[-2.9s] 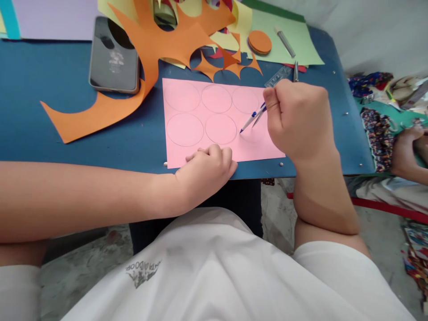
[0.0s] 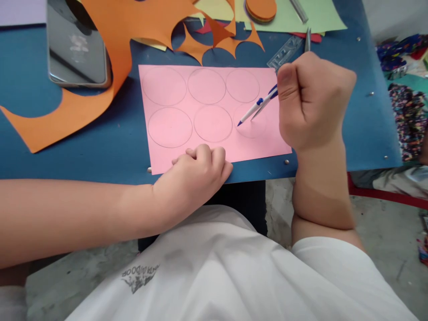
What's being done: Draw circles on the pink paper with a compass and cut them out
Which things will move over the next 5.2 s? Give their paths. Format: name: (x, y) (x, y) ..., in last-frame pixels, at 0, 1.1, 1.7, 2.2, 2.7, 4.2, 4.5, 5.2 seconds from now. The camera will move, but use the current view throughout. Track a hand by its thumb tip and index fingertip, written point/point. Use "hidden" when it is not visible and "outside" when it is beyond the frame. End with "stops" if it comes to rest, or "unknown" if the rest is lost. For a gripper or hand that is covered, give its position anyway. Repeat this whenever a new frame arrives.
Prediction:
blue and silver drawing compass: (261, 103) (269, 87) (271, 123) (254, 108) (258, 85) (224, 95) (223, 98) (226, 97)
right hand: (282, 66)/(288, 96) (269, 79)/(299, 76) (267, 103)/(317, 122) (247, 63)/(280, 89) (251, 29)/(297, 72) (216, 46)/(248, 74) (210, 58)/(243, 81) (226, 62)/(223, 84)

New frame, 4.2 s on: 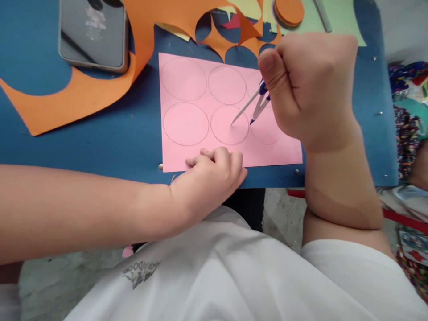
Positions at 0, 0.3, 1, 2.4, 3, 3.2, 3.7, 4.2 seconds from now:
blue and silver drawing compass: (257, 98) (256, 101) (256, 100) (255, 118) (244, 128) (239, 126) (225, 109) (235, 129)
right hand: (263, 46)/(287, 80) (257, 57)/(280, 86) (267, 64)/(253, 86) (253, 109)/(281, 116) (236, 112)/(276, 115) (230, 109)/(272, 111) (227, 94)/(262, 100) (240, 126)/(268, 134)

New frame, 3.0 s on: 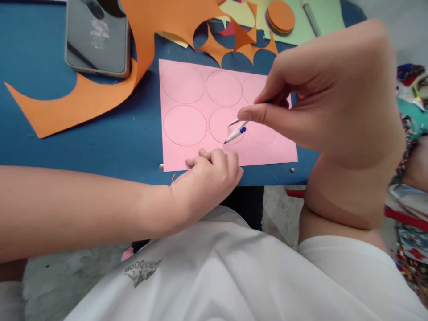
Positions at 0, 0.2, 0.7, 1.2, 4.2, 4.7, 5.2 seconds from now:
blue and silver drawing compass: (239, 128) (234, 126) (221, 111) (231, 129) (335, 44) (335, 44) hidden
red and yellow handled scissors: (306, 94) (306, 94) (306, 94) (306, 94) hidden (324, 19) (316, 32)
left hand: (210, 161)/(219, 163) (209, 162)/(217, 164) (209, 162)/(219, 162) (207, 162)/(216, 164) (201, 110)/(193, 67) (199, 105)/(192, 70) (198, 104)/(187, 71)
right hand: (232, 113)/(268, 115) (226, 111)/(264, 112) (223, 97)/(255, 101) (235, 126)/(262, 133) unknown

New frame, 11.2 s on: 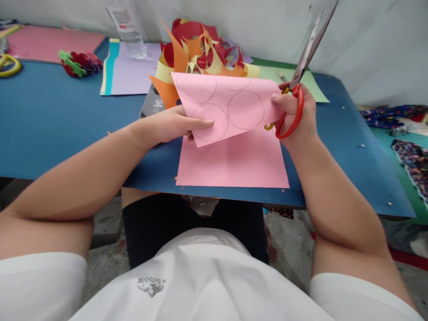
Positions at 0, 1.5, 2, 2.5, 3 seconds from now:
pink paper with drawn circles: (227, 100) (221, 90) (209, 71) (208, 80) (208, 88)
red and yellow handled scissors: (295, 84) (284, 88) (260, 101) (254, 106) (252, 109)
right hand: (267, 90)/(276, 90) (274, 80)/(274, 100) (252, 99)/(249, 110) (245, 107)/(244, 116) (238, 114)/(241, 118)

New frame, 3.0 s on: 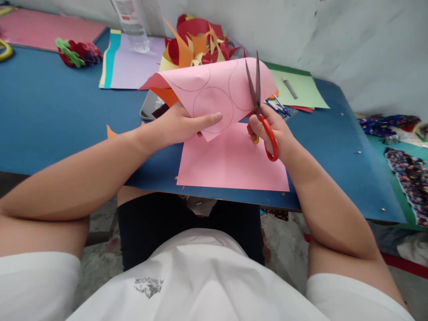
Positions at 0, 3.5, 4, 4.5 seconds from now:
pink paper with drawn circles: (215, 87) hidden (202, 87) (202, 87)
red and yellow handled scissors: (259, 111) (243, 123) stops
right hand: (247, 116)/(246, 120) (226, 142)/(237, 132) stops

